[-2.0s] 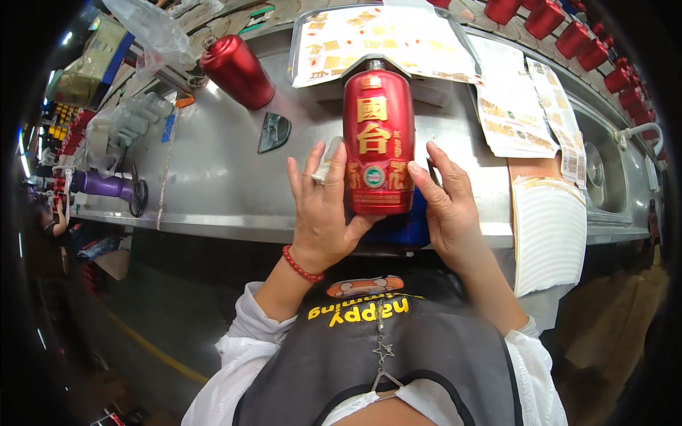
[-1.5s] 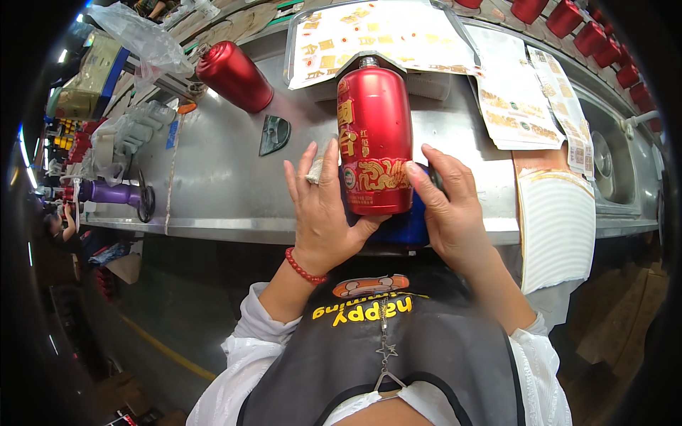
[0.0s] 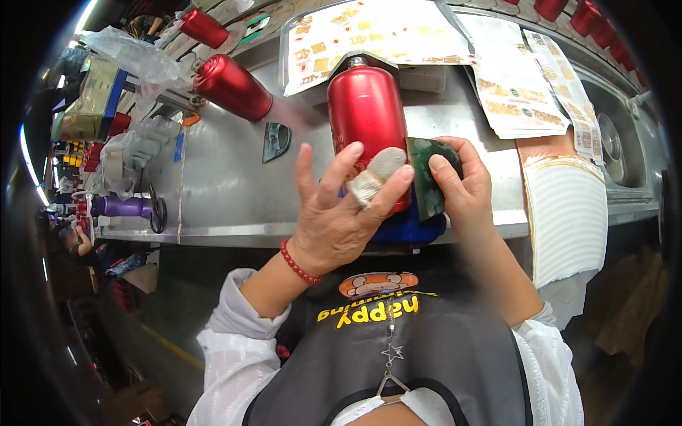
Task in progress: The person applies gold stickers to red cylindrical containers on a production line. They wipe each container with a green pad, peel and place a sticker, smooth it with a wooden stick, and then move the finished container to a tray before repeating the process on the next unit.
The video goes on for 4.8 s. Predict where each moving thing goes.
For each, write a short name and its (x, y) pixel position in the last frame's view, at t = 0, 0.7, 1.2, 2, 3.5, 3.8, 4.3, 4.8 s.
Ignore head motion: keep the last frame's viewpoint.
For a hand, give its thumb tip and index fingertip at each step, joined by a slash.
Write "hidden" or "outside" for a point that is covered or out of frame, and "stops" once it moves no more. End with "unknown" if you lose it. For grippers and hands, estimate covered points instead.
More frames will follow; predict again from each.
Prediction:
dark green scraper pad: (428, 173) (407, 215) (434, 172) (398, 197) (387, 174) (367, 174) hidden hidden
left hand: (384, 204)/(410, 175) (390, 211)/(333, 135) (398, 229)/(405, 172) (374, 210)/(341, 152) (394, 207)/(335, 139) (394, 208)/(340, 135) (370, 209)/(338, 155) (362, 206)/(335, 159)
right hand: (432, 158)/(430, 146) (412, 227)/(397, 205) (435, 152)/(432, 150) (411, 214)/(401, 192) (386, 151)/(380, 133) (369, 158)/(359, 133) (573, 198)/(565, 175) (555, 158)/(552, 152)

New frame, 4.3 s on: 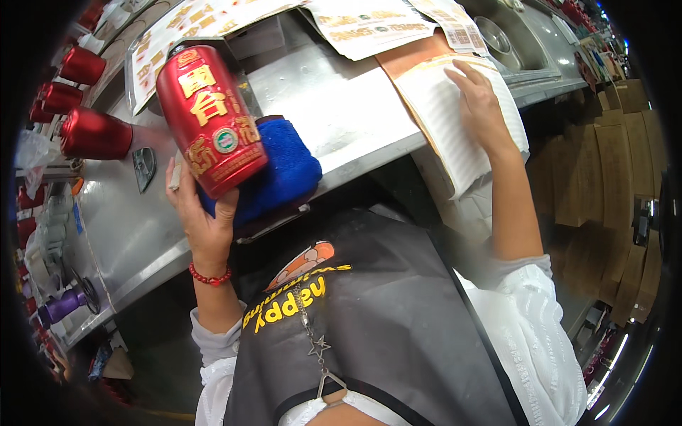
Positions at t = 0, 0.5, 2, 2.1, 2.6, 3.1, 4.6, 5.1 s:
red bottle with gold lettering: (209, 117) (203, 120) (209, 116) (209, 117) (186, 117) (191, 119) (204, 115) (206, 116)
thin gold strip sticker: hidden hidden hidden hidden (248, 186) (244, 175) (257, 168) (256, 169)
left hand: (239, 188)/(194, 151) (231, 189)/(193, 156) (256, 178)/(185, 144) (256, 179)/(184, 145) (252, 202)/(237, 178) (237, 182)/(225, 153) (238, 172)/(193, 166) (236, 171)/(193, 163)
right hand: (465, 92)/(447, 73) (431, 63)/(426, 59) (411, 85)/(417, 78) (384, 108)/(389, 99) (272, 190)/(264, 182) (275, 179)/(268, 171) (271, 160)/(284, 153) (270, 161)/(285, 152)

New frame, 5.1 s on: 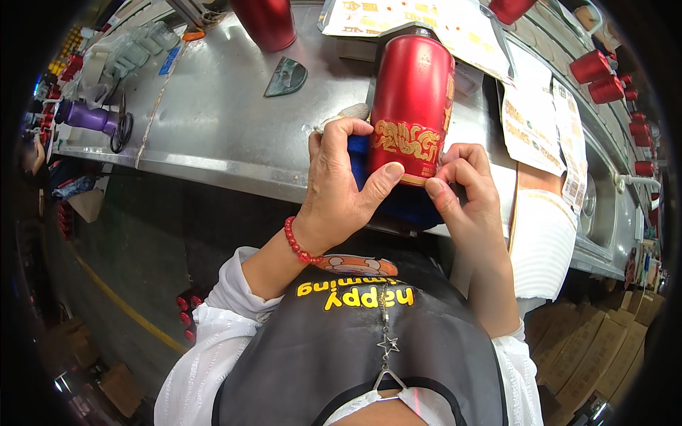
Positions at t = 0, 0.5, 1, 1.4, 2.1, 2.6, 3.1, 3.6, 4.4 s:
thin gold strip sticker: (413, 180) (414, 178) (413, 179) (411, 178) (424, 182) (434, 186) (433, 184) (420, 181) (417, 179)
left hand: (399, 168)/(364, 126) (373, 191)/(378, 175) (397, 166)/(365, 121) (382, 161)/(362, 118) (380, 202)/(406, 207) (380, 192)/(400, 202) (381, 192)/(397, 202) (371, 195)/(386, 201) (367, 194)/(382, 199)
right hand: (427, 184)/(439, 187) (426, 184)/(443, 189) (425, 184)/(442, 188) (426, 183)/(442, 188) (442, 190)/(454, 191) (454, 196)/(464, 196) (451, 191)/(460, 195) (451, 192)/(460, 197) (445, 188)/(455, 194)

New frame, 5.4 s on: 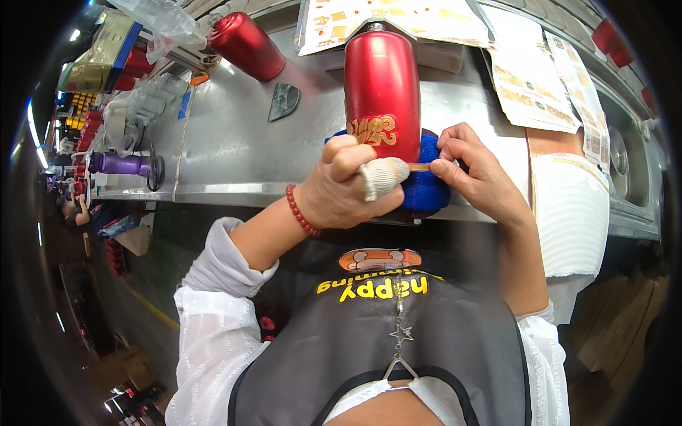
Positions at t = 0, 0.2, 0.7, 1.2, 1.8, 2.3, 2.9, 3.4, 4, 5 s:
red bottle with gold lettering: (382, 98) (379, 98) (382, 98) (381, 97) (379, 97) (382, 99) (382, 100) (384, 100) (377, 98) (366, 110)
thin gold strip sticker: (418, 167) (411, 167) (414, 167) (417, 166) (391, 167) (381, 168) (384, 170) (390, 171) (376, 170) (372, 186)
left hand: (377, 189)/(389, 194) (372, 188)/(381, 192) (376, 192)/(388, 193) (379, 188)/(393, 189) (384, 182)/(383, 146) (389, 160)/(360, 104) (363, 185)/(356, 149) (349, 190)/(367, 173) (381, 174)/(341, 107) (378, 185)/(330, 116)
right hand: (431, 167)/(448, 169) (428, 165)/(444, 167) (427, 169)/(444, 169) (425, 167)/(441, 167) (437, 170)/(436, 149) (427, 201)/(405, 167) (430, 200)/(407, 168) (426, 196)/(417, 157) (413, 125)/(418, 111) (577, 84)/(578, 87)

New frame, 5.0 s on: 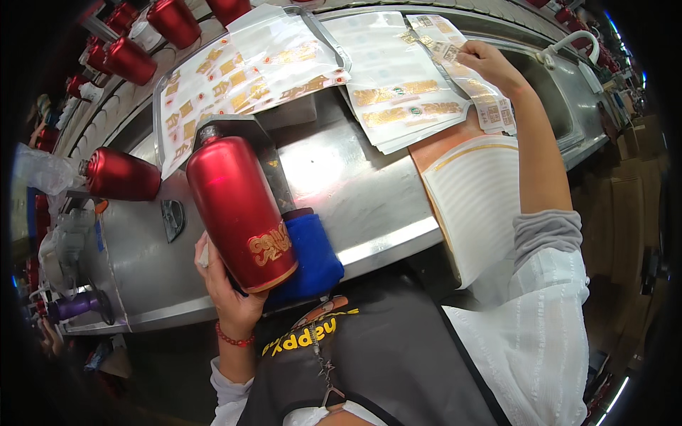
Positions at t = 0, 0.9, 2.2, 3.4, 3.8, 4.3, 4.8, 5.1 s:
red bottle with gold lettering: (239, 211) (250, 203) (246, 206) (251, 203) (232, 215) (244, 205) (251, 202) (231, 217)
dark green scraper pad: hidden hidden hidden (311, 193) (319, 174) (271, 269) (267, 199) (237, 204)
thin gold strip sticker: (273, 281) (283, 269) (278, 275) (282, 271) (264, 285) (272, 275) (281, 267) (265, 283)
square gold character sticker: (453, 54) (250, 204) (248, 193) (251, 187) (234, 200) (247, 189) (251, 183) (223, 190)
left hand: (277, 279)/(212, 229) (293, 263)/(217, 215) (235, 195)/(213, 162) (215, 173)/(219, 146) (246, 236)/(251, 180) (291, 269)/(213, 220) (291, 268)/(218, 216) (229, 268)/(191, 207)
right hand: (459, 58)/(461, 60) (246, 168)/(241, 165) (266, 220)/(240, 172) (295, 184)/(307, 171) (307, 161)/(315, 151) (271, 271)/(255, 262) (283, 212)/(270, 202) (235, 210)/(232, 192)

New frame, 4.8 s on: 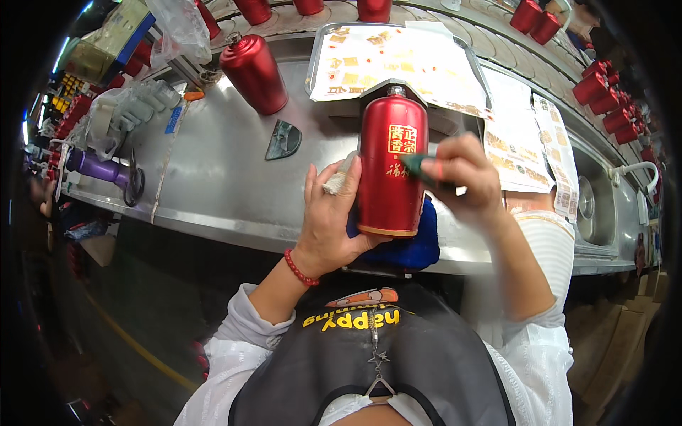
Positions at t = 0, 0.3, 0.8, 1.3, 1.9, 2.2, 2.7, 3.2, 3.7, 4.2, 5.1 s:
red bottle with gold lettering: (391, 164) (387, 163) (396, 168) (213, 336) (254, 355) (257, 354) (253, 362) hidden hidden hidden hidden
plain red bottle: (254, 75) (254, 75) (254, 75) (254, 75) (254, 75) (254, 75) (254, 75) (260, 74) (379, 201) (386, 170) (389, 173)
dark green scraper pad: (419, 167) (399, 156) (472, 129) (365, 68) (276, 169) (309, 163) hidden hidden hidden (432, 167) hidden
thin gold strip sticker: (387, 231) (384, 233) (392, 231) (262, 345) hidden hidden hidden hidden hidden hidden hidden
square gold character sticker: (401, 149) (394, 139) (411, 146) (219, 334) hidden hidden hidden hidden hidden hidden hidden
left hand: (389, 238)/(355, 159) (359, 204)/(345, 136) (404, 86)/(407, 98) (158, 338)/(164, 325) (252, 353)/(253, 360) (254, 353)/(257, 363) (253, 357)/(251, 363) (212, 286)/(204, 276) (362, 160)/(394, 137) (389, 135)/(374, 122) (358, 149)/(361, 124)
right hand: (422, 185)/(426, 169) (395, 159)/(398, 145) (464, 118)/(465, 111) (377, 63)/(350, 41) (255, 164)/(248, 148) (286, 153)/(276, 138) (292, 16)/(290, 8) (257, 38)/(265, 34) (428, 88)/(413, 97) (426, 132)/(413, 125) (471, 51)/(466, 46)

